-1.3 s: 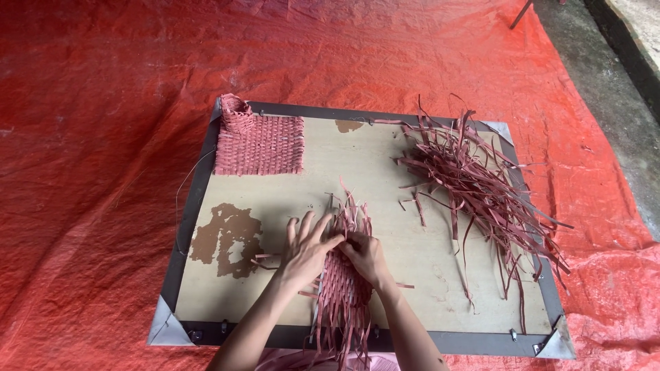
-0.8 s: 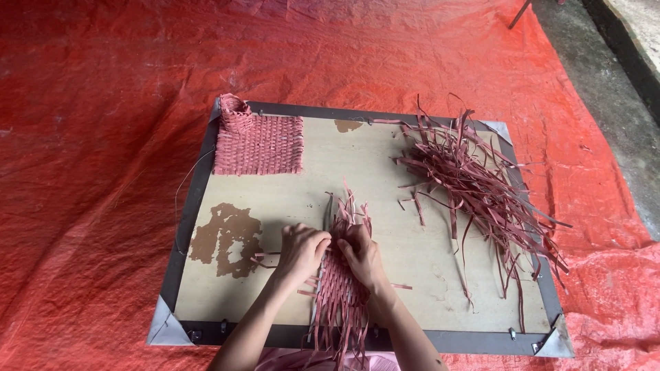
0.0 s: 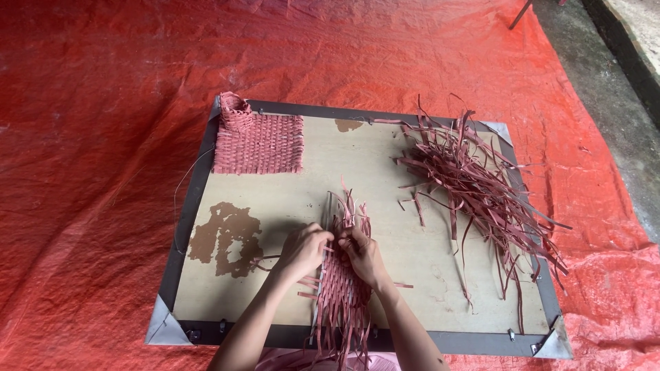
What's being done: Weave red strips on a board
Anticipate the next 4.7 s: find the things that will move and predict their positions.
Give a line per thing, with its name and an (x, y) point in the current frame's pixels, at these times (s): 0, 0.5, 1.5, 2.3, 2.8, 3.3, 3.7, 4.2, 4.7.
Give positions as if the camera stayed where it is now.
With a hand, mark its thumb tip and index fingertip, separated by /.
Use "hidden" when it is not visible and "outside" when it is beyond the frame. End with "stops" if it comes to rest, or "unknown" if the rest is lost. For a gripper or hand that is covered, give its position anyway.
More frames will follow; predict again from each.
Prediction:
left hand: (321, 241)/(328, 245) (333, 238)/(330, 239) (337, 245)/(337, 243) (335, 242)/(335, 242) (335, 241)/(335, 240) (334, 240)/(336, 240) (330, 241)/(330, 238) (328, 249)/(327, 237) (326, 250)/(324, 236)

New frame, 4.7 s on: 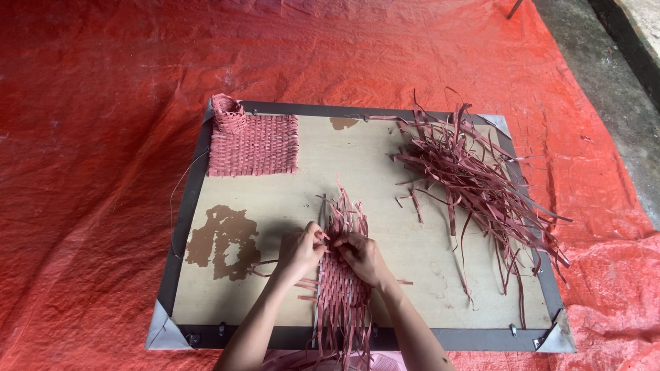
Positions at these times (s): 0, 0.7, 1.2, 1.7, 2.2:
left hand: (324, 249)/(321, 236) (341, 251)/(329, 245) (328, 247)/(327, 241) (333, 249)/(329, 247) (326, 250)/(333, 250)

